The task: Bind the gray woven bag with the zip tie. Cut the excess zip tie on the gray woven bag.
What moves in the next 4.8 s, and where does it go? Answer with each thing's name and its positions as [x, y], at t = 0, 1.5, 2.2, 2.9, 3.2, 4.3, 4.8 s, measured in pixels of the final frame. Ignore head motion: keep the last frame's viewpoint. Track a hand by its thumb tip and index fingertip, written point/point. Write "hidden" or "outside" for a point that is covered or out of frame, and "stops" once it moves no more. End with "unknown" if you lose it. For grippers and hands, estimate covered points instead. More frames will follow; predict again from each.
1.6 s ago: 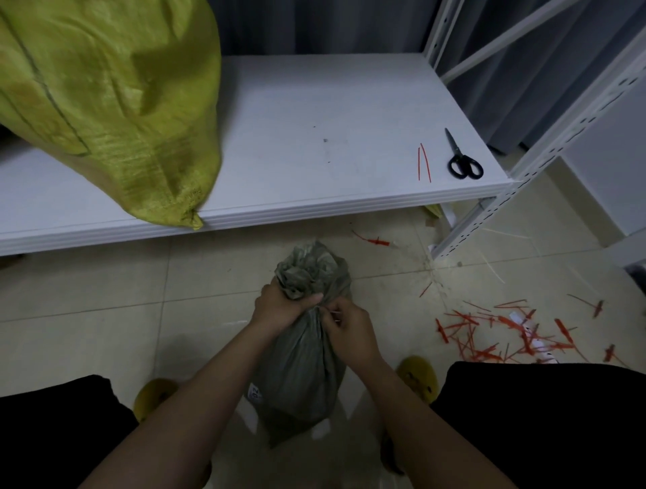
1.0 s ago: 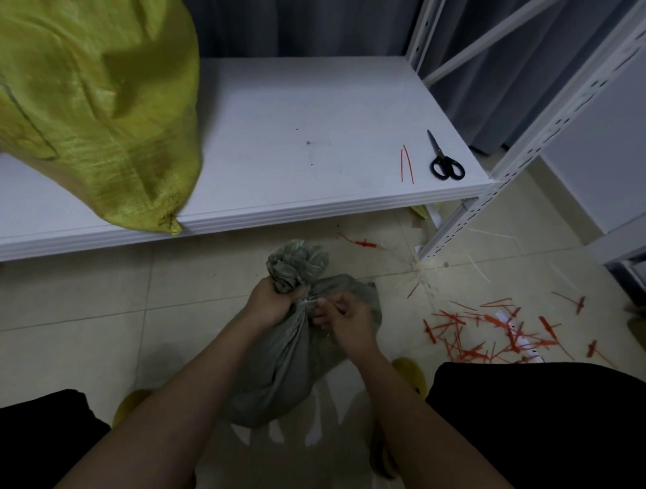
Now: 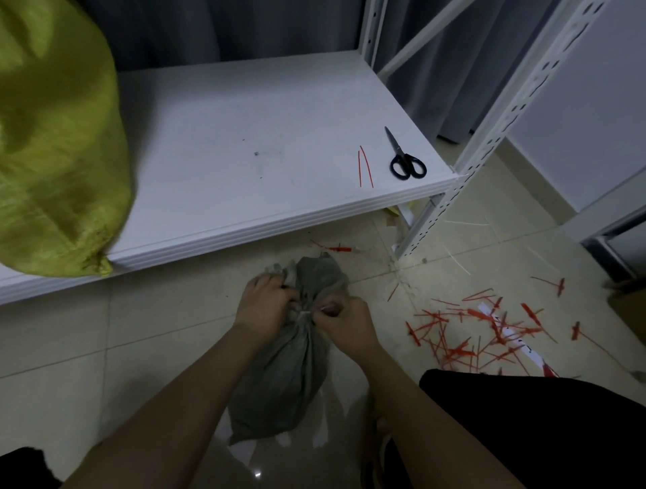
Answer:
small gray woven bag: [285, 358] [316, 342] [286, 375] [275, 373] [277, 371] [278, 364] [278, 364]
black-handled scissors: [403, 158] [399, 154] [305, 318] [277, 334] [278, 334] [261, 323] [256, 324]
white zip tie: [305, 314] [328, 269] [256, 332] [234, 330] [239, 329] stops
left hand: [297, 305]/[299, 295] [327, 268]/[328, 262] [253, 325]/[257, 330] [224, 329]/[227, 332] [227, 321]/[231, 329] [230, 315]/[229, 322] [233, 310]/[231, 319]
right hand: [314, 313]/[314, 315] [404, 161]/[411, 162] [303, 325]/[315, 335] [283, 340]/[298, 344] [279, 341]/[299, 335] [277, 324]/[276, 306] [270, 331]/[276, 315]

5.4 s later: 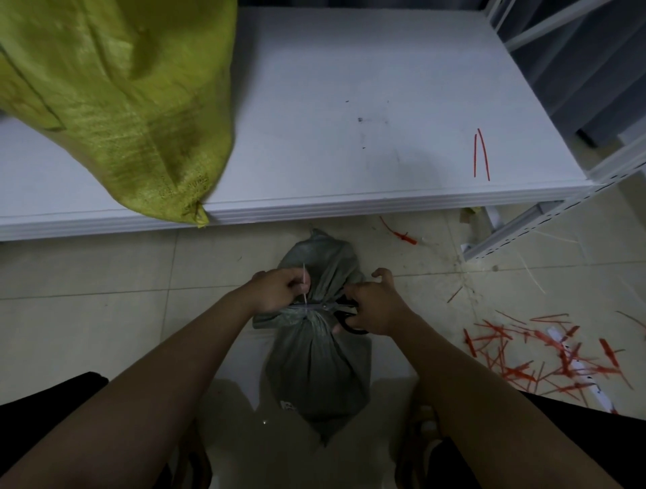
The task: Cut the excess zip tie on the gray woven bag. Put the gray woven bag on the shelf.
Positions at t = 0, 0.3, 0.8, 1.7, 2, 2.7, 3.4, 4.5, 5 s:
small gray woven bag: [320, 351] [320, 351] [320, 351] [320, 351] [320, 351] [320, 351] [322, 342] [317, 380] [328, 362]
black-handled scissors: [334, 307] [343, 311] [380, 261] [534, 137] [523, 140] [521, 148] stops
white zip tie: [306, 308] [332, 310] [332, 310] [332, 310] [332, 310] [332, 310] [332, 310] [360, 325] [430, 303]
white zip tie tail piece: hidden [304, 280] [345, 230] [469, 131] hidden hidden [462, 155] hidden hidden
left hand: [306, 284]/[304, 294] [304, 281]/[303, 290] [350, 241]/[354, 243] [466, 137]/[454, 154] [469, 137]/[453, 154] [359, 225]/[353, 223] [307, 315]/[284, 276] [317, 388]/[314, 367] [326, 452]/[326, 365]
right hand: [341, 317]/[352, 305] [347, 312]/[365, 312] [381, 276]/[381, 292] [549, 149]/[541, 158] [539, 155]/[532, 158] [396, 248]/[392, 256] [324, 326]/[347, 290] [314, 353]/[377, 309] [335, 382]/[506, 264]

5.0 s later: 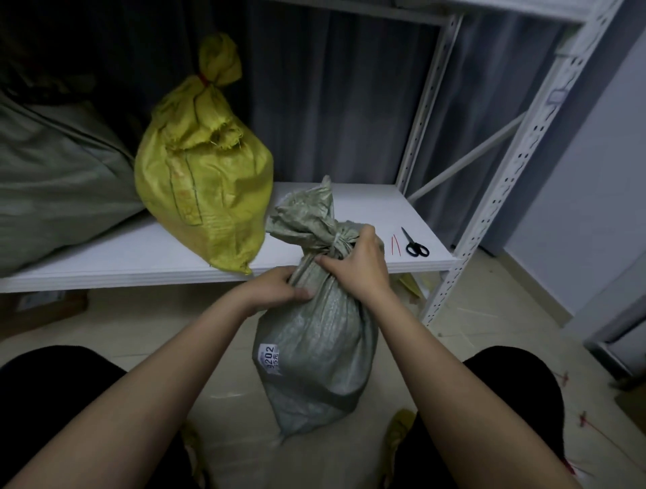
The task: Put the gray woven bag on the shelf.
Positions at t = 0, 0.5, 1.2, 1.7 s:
small gray woven bag: [316, 328] [322, 231] [317, 227] [311, 222]
white zip tie: [338, 240] [333, 144] [320, 167] [313, 168]
left hand: [316, 292]/[315, 280] [306, 188]/[294, 179] [315, 230]/[305, 202] [308, 226]/[298, 204]
right hand: [318, 253]/[355, 233] [311, 158]/[344, 142] [312, 229]/[322, 196] [310, 225]/[315, 200]

